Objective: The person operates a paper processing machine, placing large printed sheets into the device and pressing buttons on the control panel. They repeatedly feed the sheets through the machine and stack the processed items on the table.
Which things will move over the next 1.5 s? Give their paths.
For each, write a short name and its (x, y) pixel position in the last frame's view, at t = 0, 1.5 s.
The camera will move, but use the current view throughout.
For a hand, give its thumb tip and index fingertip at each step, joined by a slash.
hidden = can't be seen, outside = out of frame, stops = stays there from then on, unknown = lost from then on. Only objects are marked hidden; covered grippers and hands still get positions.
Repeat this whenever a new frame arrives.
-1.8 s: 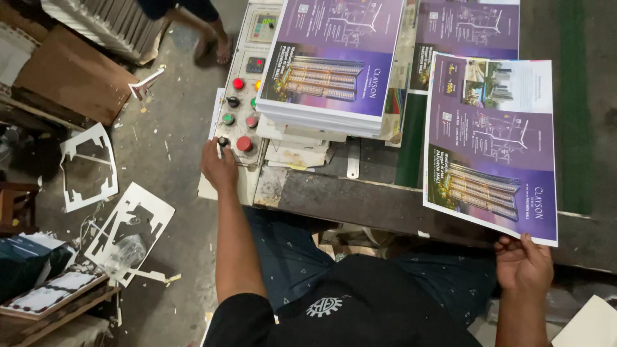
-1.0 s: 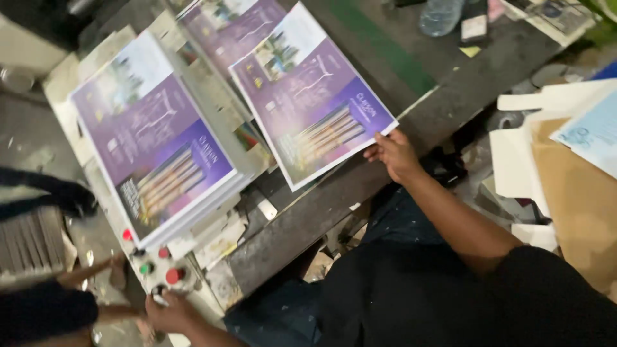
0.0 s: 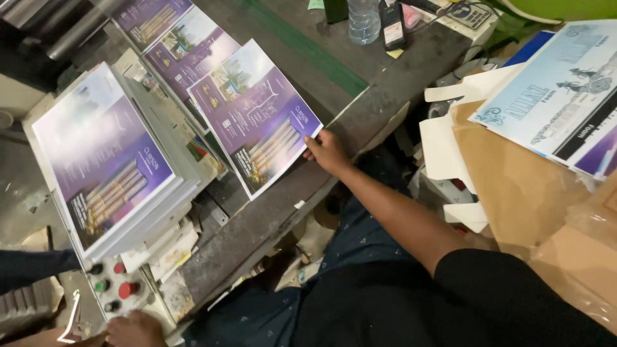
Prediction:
purple printed brochure sheet: (255, 116) (256, 95)
left hand: (140, 313)/(132, 322) (156, 302)/(133, 318)
right hand: (305, 138)/(305, 139) (324, 129)/(319, 127)

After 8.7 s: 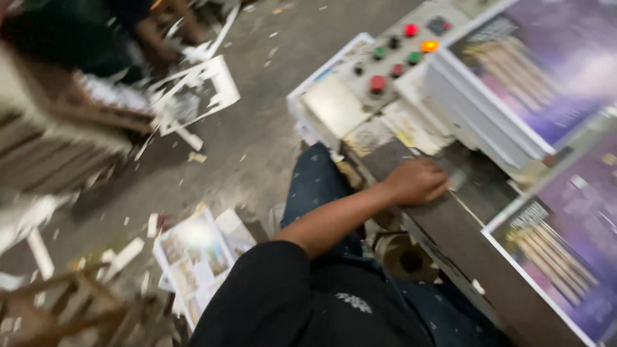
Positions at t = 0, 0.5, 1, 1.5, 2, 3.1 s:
black control knob: (359, 69) (359, 69) (359, 69) (359, 69) (359, 69) (350, 88)

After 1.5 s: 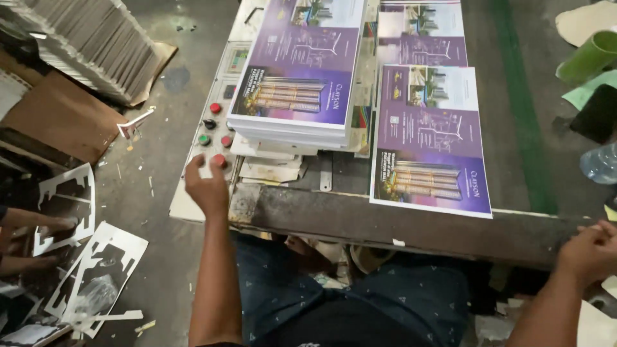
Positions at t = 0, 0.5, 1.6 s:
black control knob: (193, 154) (193, 154) (196, 166)
left hand: (214, 163)/(204, 157) (188, 164)/(170, 165) (201, 171)/(192, 169)

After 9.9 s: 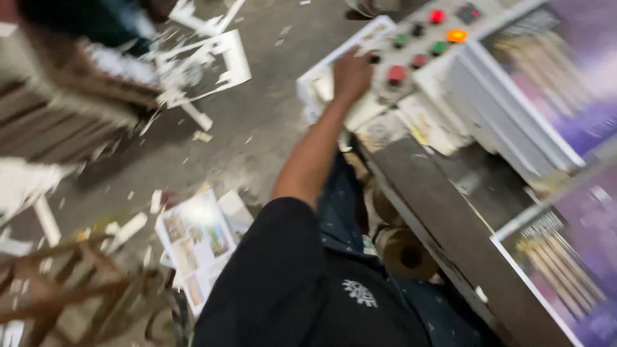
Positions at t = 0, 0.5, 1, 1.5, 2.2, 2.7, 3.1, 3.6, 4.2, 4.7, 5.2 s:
purple printed brochure sheet: (583, 236) (583, 236) (583, 236) (583, 236) (609, 209) (613, 211) (615, 208) outside (613, 225) (594, 200) (601, 211)
black control knob: (373, 58) (378, 56) (371, 55) (370, 57) (371, 55) (371, 58) (371, 59) (379, 56) (369, 61) (360, 59) (361, 62)
left hand: (370, 68)/(373, 53) (377, 69)/(371, 48) (371, 67)/(367, 51) (371, 71)/(366, 50) (370, 68)/(365, 52) (370, 71)/(367, 51) (371, 74)/(365, 53) (377, 77)/(370, 52) (367, 75)/(360, 55) (363, 66)/(356, 55) (360, 70)/(355, 57)

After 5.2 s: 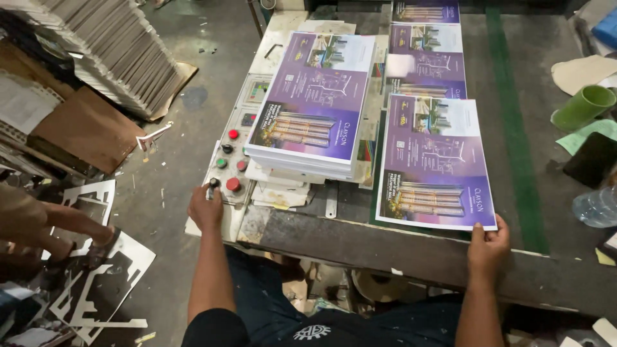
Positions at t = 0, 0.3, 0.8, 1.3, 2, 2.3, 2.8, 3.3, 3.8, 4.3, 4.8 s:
purple printed brochure sheet: (434, 157) (436, 155) (440, 155) (440, 156) (438, 156) (437, 155) (435, 155) (436, 155) (430, 140) (428, 126) (428, 126)
right hand: (478, 222)/(495, 212) (479, 223)/(496, 214) (481, 222)/(497, 213) (482, 224)/(498, 215) (480, 223)/(495, 214) (480, 223)/(494, 214) (479, 221)/(493, 212) (481, 222)/(496, 212) (469, 201)/(485, 191) (470, 197)/(503, 192) (470, 217)/(491, 205)

